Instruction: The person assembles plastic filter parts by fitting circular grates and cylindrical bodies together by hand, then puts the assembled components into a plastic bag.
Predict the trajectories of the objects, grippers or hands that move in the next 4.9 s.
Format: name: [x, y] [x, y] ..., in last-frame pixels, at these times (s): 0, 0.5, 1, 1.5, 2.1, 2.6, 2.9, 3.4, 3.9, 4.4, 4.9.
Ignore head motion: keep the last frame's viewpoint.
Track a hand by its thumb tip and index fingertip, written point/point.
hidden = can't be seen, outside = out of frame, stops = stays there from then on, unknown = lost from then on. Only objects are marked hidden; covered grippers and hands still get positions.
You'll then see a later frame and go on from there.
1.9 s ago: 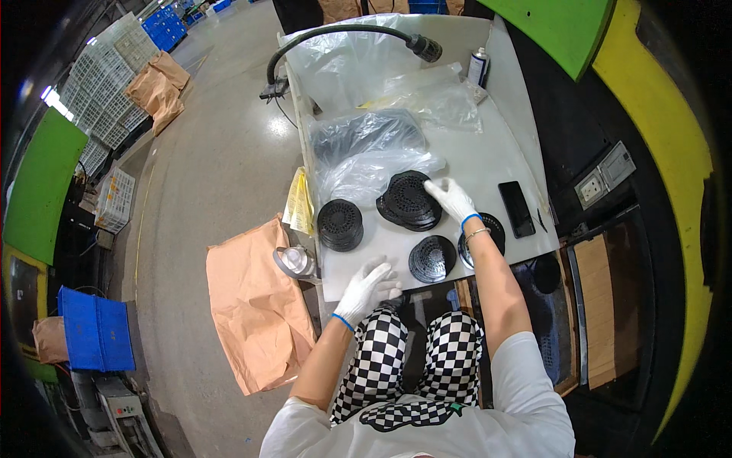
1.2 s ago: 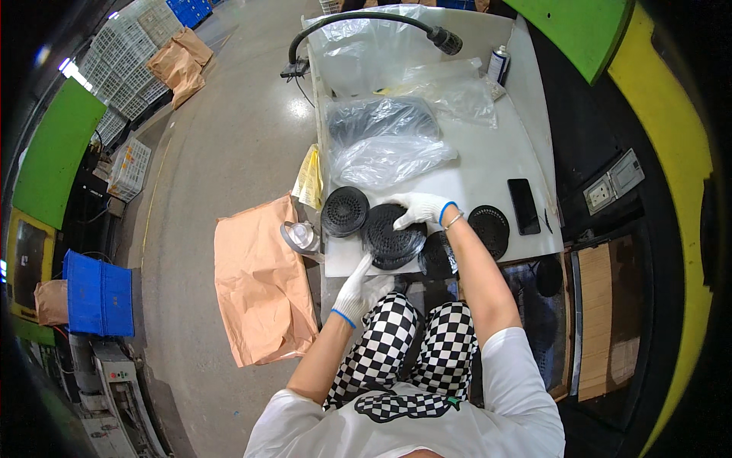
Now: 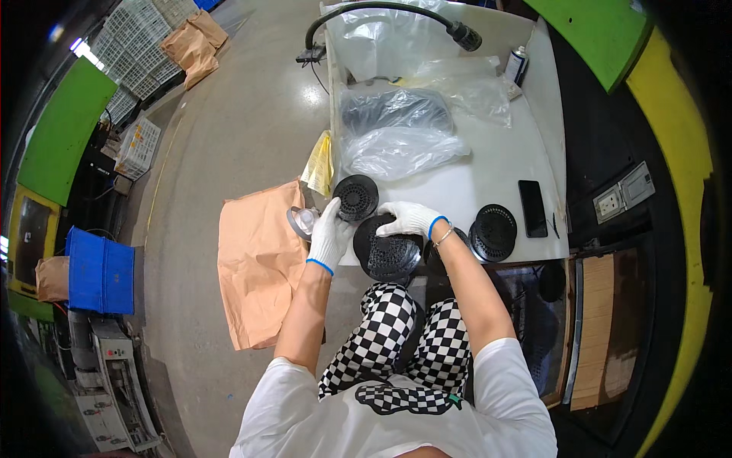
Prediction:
tall stack of large black grates: [388, 248] [375, 263] [402, 234] [441, 187] [455, 224] [453, 347] [451, 365] [450, 372] [452, 369] [450, 367] [446, 360]
left hand: [335, 204]/[342, 200] [363, 257]/[369, 251] [393, 245]/[375, 216] [435, 206]/[430, 151] [455, 247]/[440, 182] [444, 374]/[456, 315] [439, 392]/[451, 332] [435, 401]/[445, 336] [438, 394]/[442, 374] stops
right hand: [378, 233]/[380, 213] [361, 243]/[362, 224] [423, 246]/[442, 193] [442, 209]/[457, 159] [475, 208]/[461, 201] [481, 318]/[454, 312] [483, 334]/[456, 328] [486, 342]/[458, 333] [459, 356]/[455, 335] [467, 347]/[451, 333] [485, 340]/[464, 328]

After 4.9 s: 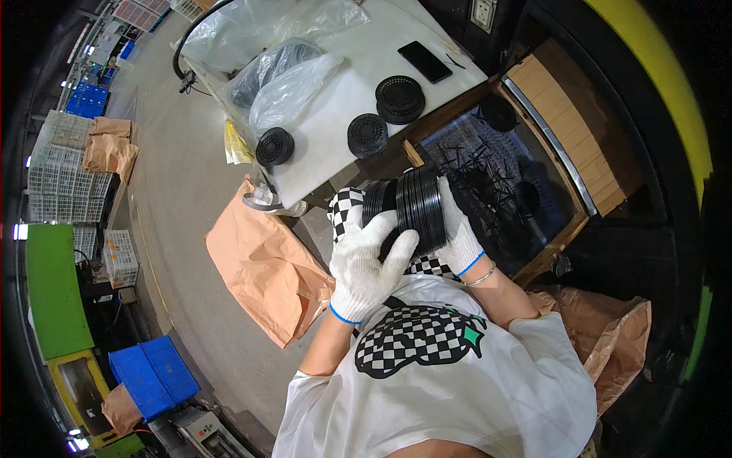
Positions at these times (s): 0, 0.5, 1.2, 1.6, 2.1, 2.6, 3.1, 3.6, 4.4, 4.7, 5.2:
left hand: [409, 238]/[397, 218] [401, 237]/[391, 213] [407, 235]/[399, 215] [408, 234]/[399, 213] [408, 236]/[401, 217] [410, 238]/[403, 217] [410, 237]/[402, 213] [425, 240]/[409, 219] [403, 229]/[396, 207] [419, 235]/[406, 214] [409, 229]/[398, 215]
right hand: [441, 181]/[412, 181] [425, 197]/[409, 183] [433, 193]/[416, 182] [446, 180]/[417, 179] [446, 182]/[420, 179] [443, 184]/[417, 181] [442, 182]/[414, 181] [443, 191]/[414, 180] [435, 188]/[417, 180] [448, 178]/[421, 168] [444, 176]/[416, 172]

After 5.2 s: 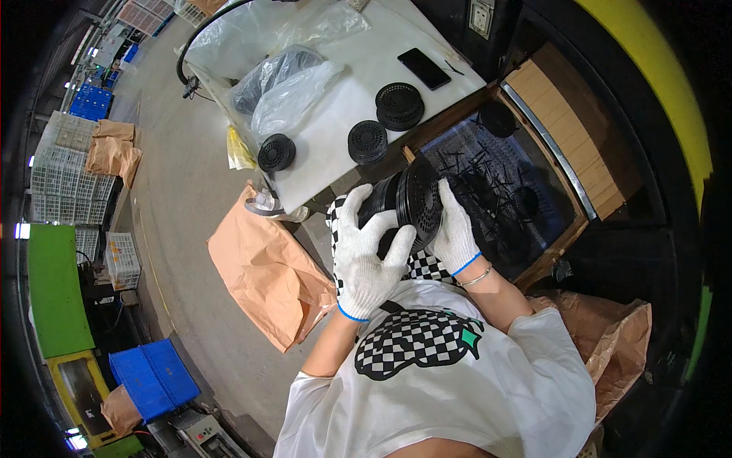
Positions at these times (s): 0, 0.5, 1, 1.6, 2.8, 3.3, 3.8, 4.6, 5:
tall stack of large black grates: [403, 206] [399, 200] [379, 164] [363, 81] [364, 69] stops
small black round grate: hidden hidden hidden hidden hidden [511, 206] [525, 178] [442, 232] [430, 199]
large black round grate: hidden hidden hidden hidden hidden hidden [523, 240] [523, 240] [509, 252]
left hand: [409, 232]/[398, 218] [406, 225]/[393, 205] [375, 171]/[345, 153] [360, 77]/[350, 76] [367, 163]/[364, 130] [349, 151]/[337, 120] [397, 197]/[394, 173] [441, 214]/[448, 202] [423, 186]/[426, 176]
right hand: [445, 181]/[417, 178] [443, 177]/[416, 173] [418, 135]/[410, 127] [404, 133]/[392, 84] [385, 139]/[374, 108] [504, 195]/[518, 189] [523, 176]/[526, 176] [470, 227]/[468, 230] [496, 257]/[517, 233]

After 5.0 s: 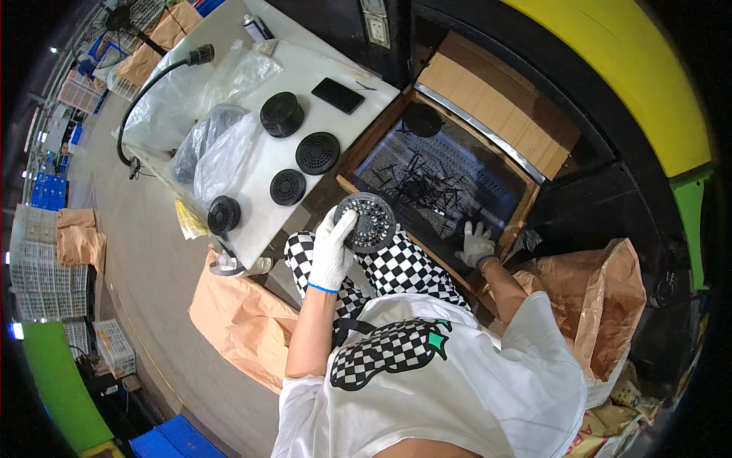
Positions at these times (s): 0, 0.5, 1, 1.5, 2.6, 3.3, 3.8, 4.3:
small black round grate: [365, 222] [354, 229] [336, 224] [338, 227] [346, 250] [325, 248] [339, 268] [290, 192]
large black round grate: [470, 243] [437, 188] [374, 214] [346, 223] [361, 235] [348, 232] [362, 254] [337, 167]
left hand: [354, 212]/[355, 201] [340, 222]/[341, 211] [320, 221]/[324, 207] [332, 230]/[324, 210] [324, 213]/[337, 216] [309, 223]/[320, 229] [315, 224]/[331, 240] [286, 188]/[287, 183]
right hand: [458, 252]/[472, 222] [451, 187]/[445, 180] [388, 201]/[384, 194] [365, 227]/[363, 213] [363, 192]/[354, 212] [344, 220]/[349, 221] [360, 210]/[343, 231] [343, 149]/[347, 150]

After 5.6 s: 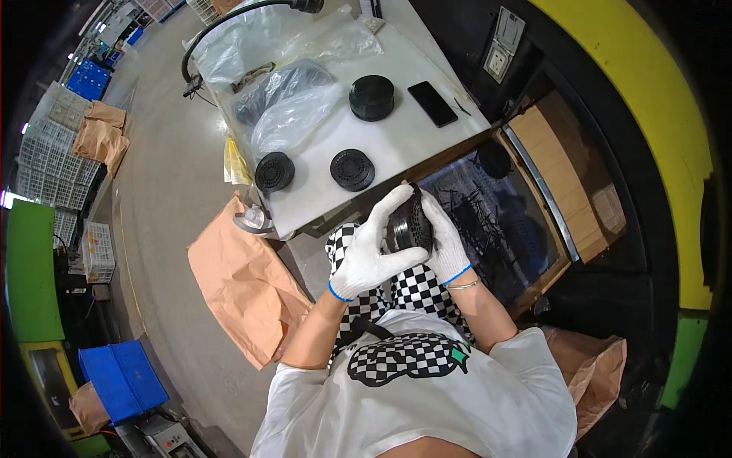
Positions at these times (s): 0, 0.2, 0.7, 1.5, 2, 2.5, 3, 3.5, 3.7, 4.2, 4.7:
short stack of large black grates: [409, 222] [414, 242] [414, 257] [412, 248] [412, 198] [422, 145] [415, 142] stops
short stack of small black grates: [352, 169] [352, 169] [352, 169] [352, 169] [352, 169] [367, 172] [388, 190] [415, 241] [419, 246] stops
left hand: [423, 259]/[401, 188] [421, 274]/[399, 209] [412, 286]/[398, 222] [405, 273]/[381, 211] [377, 226]/[349, 189] [361, 201]/[363, 156] [394, 218]/[378, 167] [422, 266]/[408, 205] [422, 271]/[405, 214] [415, 273]/[399, 220] [412, 271]/[396, 217]
right hand: [428, 202]/[413, 188] [421, 235]/[415, 213] [432, 228]/[411, 219] [430, 223]/[407, 218] [433, 188]/[426, 175] [432, 149]/[442, 151] [405, 183]/[396, 173] [429, 222]/[413, 201] [436, 224]/[412, 207] [431, 235]/[415, 213] [436, 225]/[414, 210]

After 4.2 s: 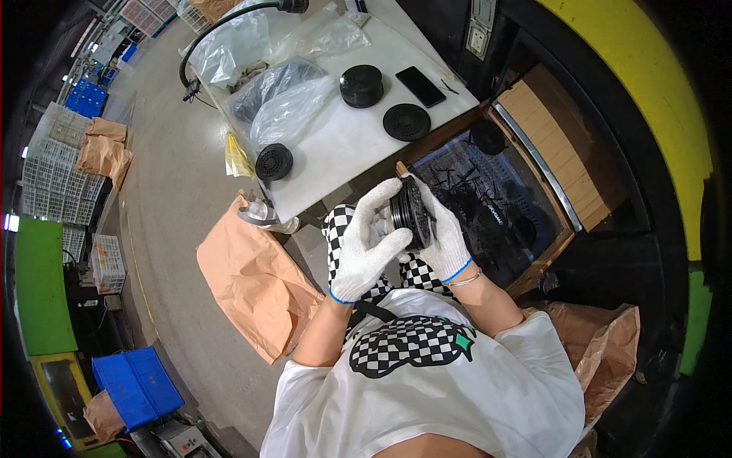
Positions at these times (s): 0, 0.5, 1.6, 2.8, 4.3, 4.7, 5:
short stack of small black grates: [411, 213] [408, 212] [327, 168] [334, 163] stops
large black round grate: hidden hidden [494, 225] [423, 217] [381, 207] [386, 209] [379, 206]
small black round grate: hidden hidden [528, 228] [528, 228] [466, 165] [439, 174] [419, 193]
left hand: [408, 234]/[389, 185] [405, 232]/[386, 182] [321, 169]/[312, 161] [413, 200]/[417, 191] [362, 194]/[362, 187] stops
right hand: [422, 198]/[406, 179] [427, 189]/[405, 178] [489, 227]/[492, 218] [451, 224]/[456, 224] [491, 175]/[483, 170] [467, 183]/[452, 176] [447, 186]/[437, 189]

